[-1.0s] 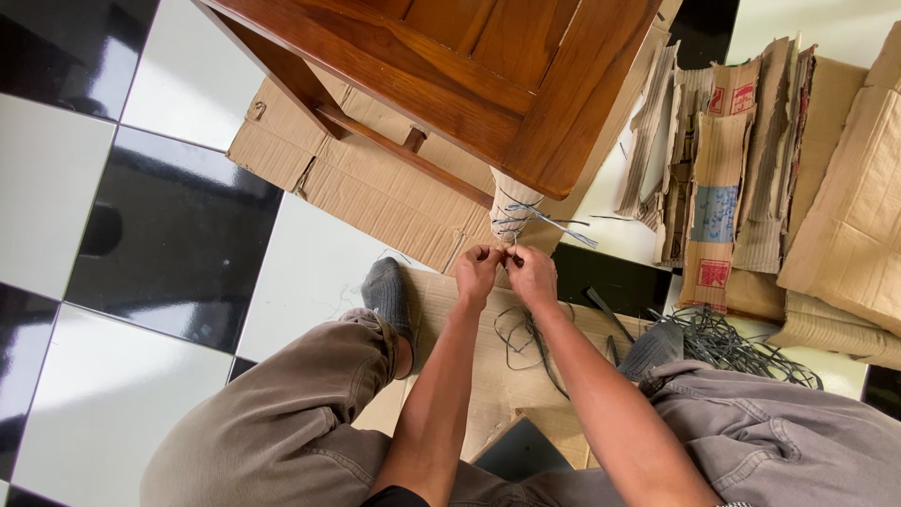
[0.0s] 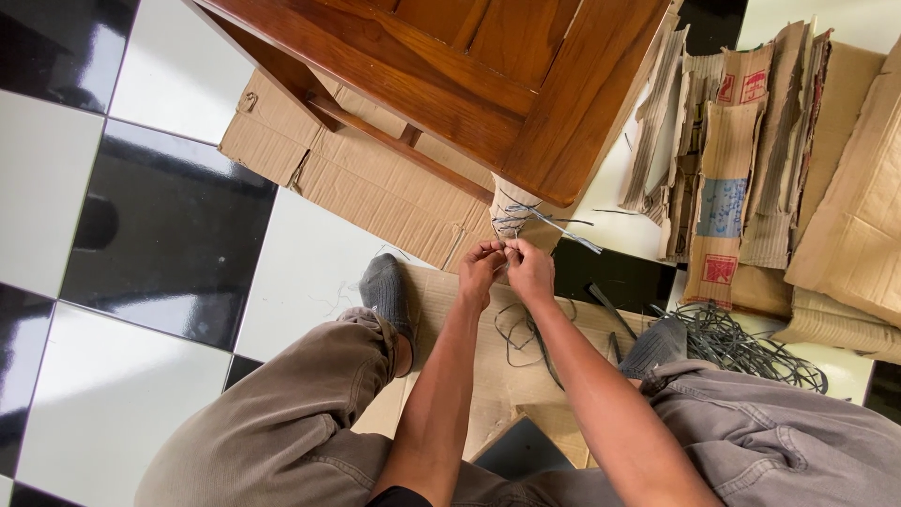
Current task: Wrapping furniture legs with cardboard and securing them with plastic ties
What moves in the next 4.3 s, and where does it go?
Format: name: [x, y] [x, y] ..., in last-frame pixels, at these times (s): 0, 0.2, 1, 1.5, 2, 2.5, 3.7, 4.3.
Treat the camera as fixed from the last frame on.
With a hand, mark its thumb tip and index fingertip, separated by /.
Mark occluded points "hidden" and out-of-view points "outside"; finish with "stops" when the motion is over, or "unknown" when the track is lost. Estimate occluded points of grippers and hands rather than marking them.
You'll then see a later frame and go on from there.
left hand: [503, 255]/[501, 244] [505, 259]/[503, 247] [496, 250]/[495, 251] [482, 235]/[485, 237] [480, 229]/[478, 228] [486, 233]/[483, 233] [513, 256]/[512, 256] [508, 265]/[502, 255]
right hand: [509, 251]/[505, 245] [514, 254]/[507, 251] [518, 254]/[516, 248] [527, 242]/[529, 242] [535, 237]/[535, 236] [538, 236]/[536, 236] [528, 242]/[526, 240] [518, 246]/[508, 240]

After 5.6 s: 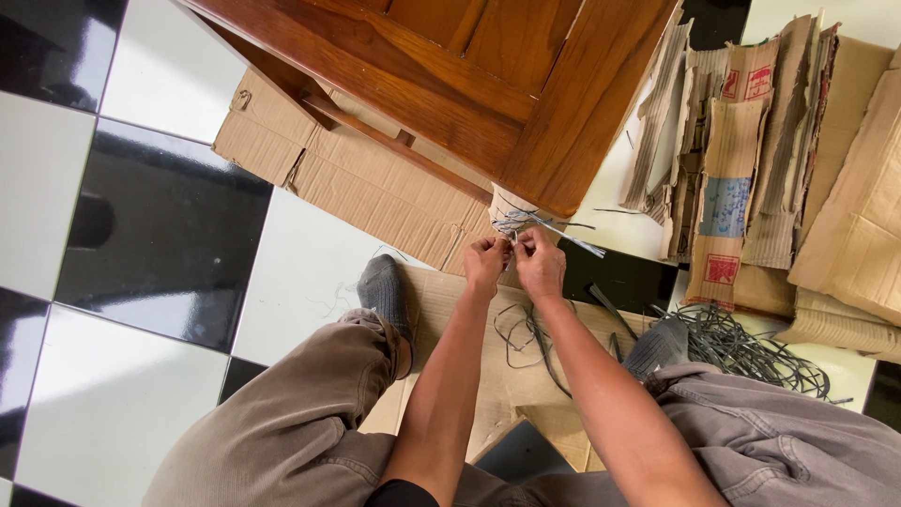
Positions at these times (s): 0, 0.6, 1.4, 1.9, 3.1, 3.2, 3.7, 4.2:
thin grey plastic tie: [511, 237] [509, 237] [510, 236] [511, 241] [511, 244] [511, 246] [511, 248] [517, 262]
left hand: [502, 241]/[506, 244] [502, 240]/[505, 243] [506, 244]/[505, 240] [501, 244]/[501, 244] [507, 247]/[507, 246] [507, 247]/[508, 245] [504, 258]/[503, 254] [359, 122]/[359, 120]
right hand: [517, 245]/[519, 240] [514, 248]/[509, 240] [514, 249]/[510, 242] [520, 256]/[520, 250] [514, 265]/[514, 263] [514, 266]/[514, 263] [520, 275]/[520, 275] [610, 175]/[605, 179]

